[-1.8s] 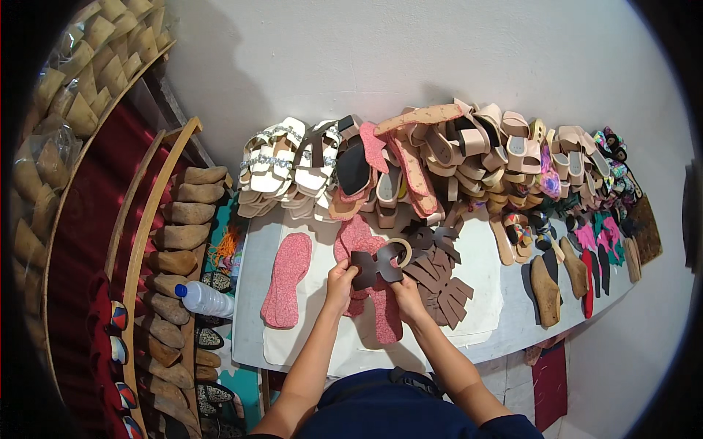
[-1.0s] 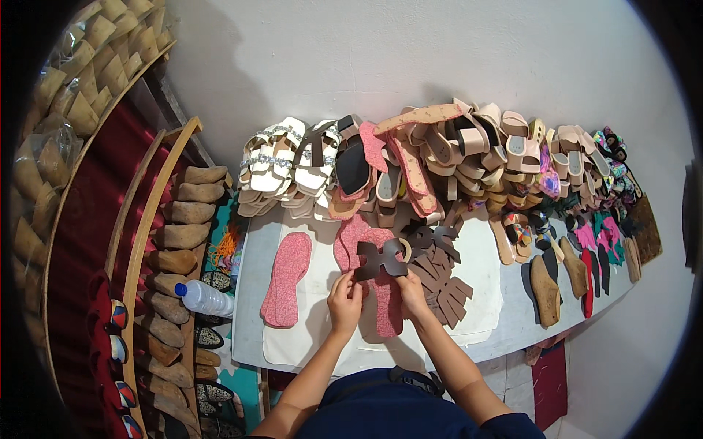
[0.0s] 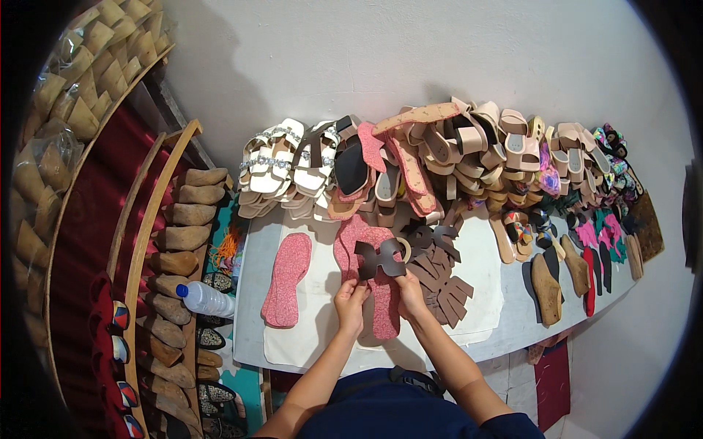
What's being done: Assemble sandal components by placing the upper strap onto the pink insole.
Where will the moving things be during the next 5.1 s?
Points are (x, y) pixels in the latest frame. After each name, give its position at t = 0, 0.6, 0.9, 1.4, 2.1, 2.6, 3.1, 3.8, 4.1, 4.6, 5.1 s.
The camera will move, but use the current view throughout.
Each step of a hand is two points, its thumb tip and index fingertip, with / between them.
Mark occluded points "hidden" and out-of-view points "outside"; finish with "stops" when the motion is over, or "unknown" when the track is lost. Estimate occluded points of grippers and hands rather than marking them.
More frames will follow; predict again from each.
dark brown H-shaped strap: (379, 259) (381, 259) (381, 265) (372, 273) (369, 271) (346, 280) (335, 284) (328, 283) (324, 279) (324, 276) (321, 274)
pink insole: (383, 296) (385, 294) (390, 300) (386, 304) (374, 308) (350, 311) (334, 310) (328, 309) (327, 307) (324, 305) (324, 302)
left hand: (362, 283)/(363, 279) (373, 282)/(369, 276) (353, 277)/(350, 262) (358, 276)/(360, 265) (361, 297)/(362, 289) (344, 308)/(346, 299) (330, 307)/(335, 301) (324, 301)/(329, 299) (315, 298)/(321, 294) (308, 293)/(315, 288) (314, 288)/(318, 285)
right hand: (391, 271)/(384, 265) (391, 270)/(387, 263) (393, 275)/(389, 270) (386, 281)/(381, 276) (380, 286)/(375, 282) (363, 305)/(359, 297) (346, 324)/(345, 325) (334, 298)/(331, 293) (332, 295)/(331, 298) (330, 289)/(327, 295) (326, 289)/(323, 290)

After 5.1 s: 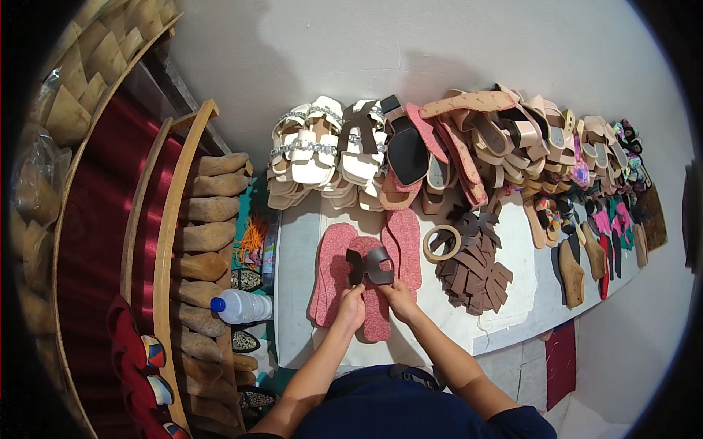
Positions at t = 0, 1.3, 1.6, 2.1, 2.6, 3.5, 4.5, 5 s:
dark brown H-shaped strap: (369, 267) (372, 239) (371, 238) (375, 236) (372, 240) (376, 242) (362, 229) (362, 228)
pink insole: (375, 296) (371, 273) (371, 272) (372, 270) (369, 273) (373, 275) (366, 265) (363, 262)
stack of pink insoles: (332, 274) (335, 265) (331, 264) (330, 265) (300, 270) (289, 280) stops
pink insole with tan underside: hidden hidden hidden hidden (335, 281) (335, 272) (318, 269) (313, 271)
left hand: (362, 282)/(365, 278) (347, 277)/(314, 249) (346, 278)/(316, 255) (343, 276)/(316, 264) (315, 278)/(287, 267) (334, 286)/(329, 270) (314, 283)/(309, 274) (310, 281)/(307, 275)
right hand: (378, 283)/(374, 284) (376, 258)/(374, 260) (377, 257)/(377, 256) (379, 257)/(376, 257) (376, 258)/(374, 258) (380, 260)/(376, 260) (370, 245)/(371, 248) (365, 251)/(374, 246)

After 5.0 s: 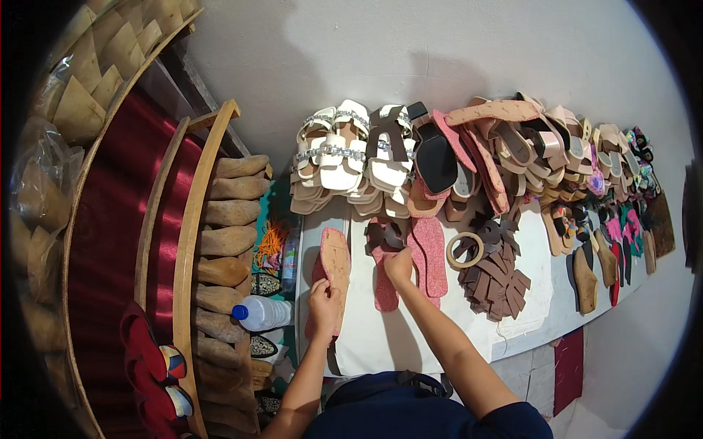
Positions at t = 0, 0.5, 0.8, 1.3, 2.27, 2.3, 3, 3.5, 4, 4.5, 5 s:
pink insole with tan underside: (335, 278) (338, 277) (343, 278) (332, 279) (325, 256) (321, 262) (353, 302) (365, 305) (354, 315) stops
pink insole: (432, 257) (432, 257) (432, 257) (432, 257) (432, 257) (432, 257) (432, 257) (432, 257) (435, 252) (459, 273) (452, 280)
left hand: (333, 288)/(329, 282) (334, 290)/(330, 283) (339, 290)/(335, 284) (329, 280)/(328, 283) (318, 270)/(316, 266) (321, 272)/(318, 265) (372, 313)/(351, 282) (377, 317)/(356, 288) (411, 295)/(390, 278) (440, 283)/(430, 277) (442, 271)/(451, 271)
right hand: (387, 257)/(395, 252) (381, 272)/(379, 258) (385, 274)/(378, 260) (385, 290)/(377, 278) (356, 299)/(347, 284) (354, 295)/(348, 281) (363, 282)/(364, 287) (400, 283)/(407, 269) (430, 284)/(444, 266) (472, 289)/(458, 285) (460, 316)/(462, 299)

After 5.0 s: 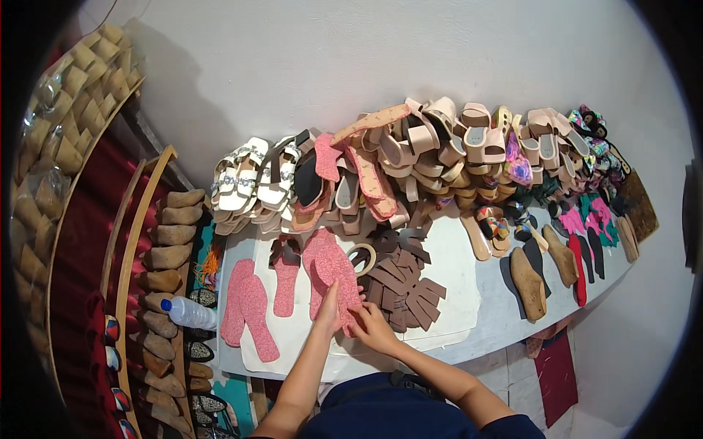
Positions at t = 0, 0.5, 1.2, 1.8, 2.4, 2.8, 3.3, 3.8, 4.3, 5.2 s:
pink insole: (341, 288) (350, 292) (351, 297) (365, 306) (348, 303) (357, 304) stops
dark brown H-shaped strap: hidden (404, 285) (386, 292) (378, 268) (344, 283) (356, 286) (355, 275) (356, 278) (356, 281) (352, 283)
left hand: (336, 280)/(351, 281) (338, 283)/(363, 287) (336, 288)/(351, 284) (341, 298)/(368, 290) (343, 298)/(356, 295) (353, 301)/(365, 301) (347, 296)/(369, 300) (343, 294)/(371, 299) (346, 296)/(370, 302) (350, 296)/(370, 298)
right hand: (353, 324)/(355, 307) (394, 287)/(398, 274) (408, 260)/(400, 258) (402, 267)/(399, 265) (387, 277)/(391, 273) (385, 273)/(385, 262) (389, 266)/(388, 260) (390, 269)/(388, 263) (394, 271)/(387, 267) (388, 272)/(386, 262)

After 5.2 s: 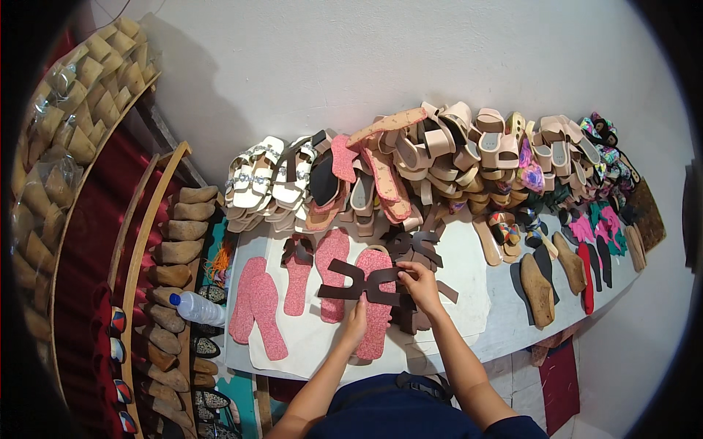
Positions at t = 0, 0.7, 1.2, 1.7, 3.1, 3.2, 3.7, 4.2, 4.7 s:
dark brown H-shaped strap: (364, 284) (362, 282) (370, 282) (387, 284) (392, 286) (390, 286) (382, 284) stops
left hand: (361, 297)/(380, 300) (358, 295)/(377, 297) (362, 295)/(367, 292) (365, 295)/(387, 301) (377, 294)/(383, 291) (377, 294)/(382, 291) (371, 290)/(376, 289) (369, 293)/(373, 298) (374, 294)/(376, 298)
right hand: (399, 275)/(397, 264) (402, 271)/(402, 264) (401, 279)/(397, 271) (400, 286)/(396, 276) (400, 263)/(392, 248) (396, 265)/(386, 250) (382, 257)/(373, 253) (390, 260)/(377, 260) (393, 268)/(387, 270)

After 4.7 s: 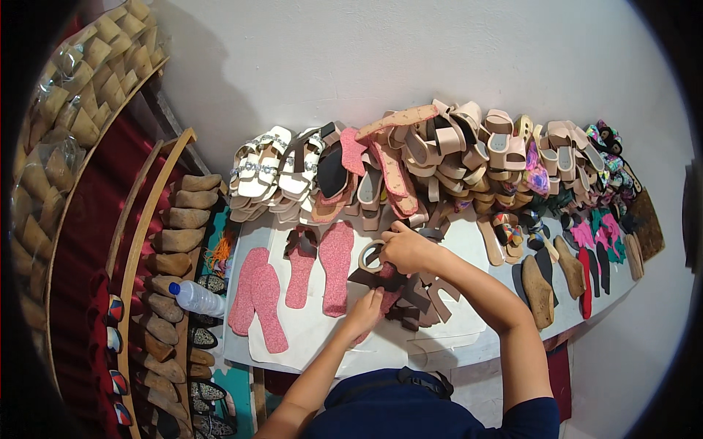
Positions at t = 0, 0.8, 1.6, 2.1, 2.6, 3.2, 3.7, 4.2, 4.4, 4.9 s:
pink insole: (382, 295) (368, 286) (378, 287) (380, 287) (389, 282) (384, 287) (382, 290) (380, 289) (377, 289) (369, 292)
dark brown H-shaped strap: (388, 280) (366, 258) (375, 259) (380, 260) (386, 260) (385, 260) (381, 262) (380, 265) (377, 266) (363, 266)
left hand: (378, 289)/(380, 293) (348, 273)/(379, 282) (360, 276)/(378, 275) (362, 278)/(380, 272) (350, 273)/(357, 271) (370, 284)/(369, 270) (369, 279)/(372, 276) (373, 284)/(372, 275) (372, 284)/(370, 274) (360, 283)/(361, 276)
right hand: (399, 264)/(392, 265) (406, 280)/(402, 264) (399, 277)/(402, 261) (399, 275)/(403, 261) (404, 274)/(402, 266) (399, 277)/(396, 269) (396, 280)/(394, 272) (394, 279)/(391, 272) (391, 281)/(389, 274) (381, 284)/(379, 276)

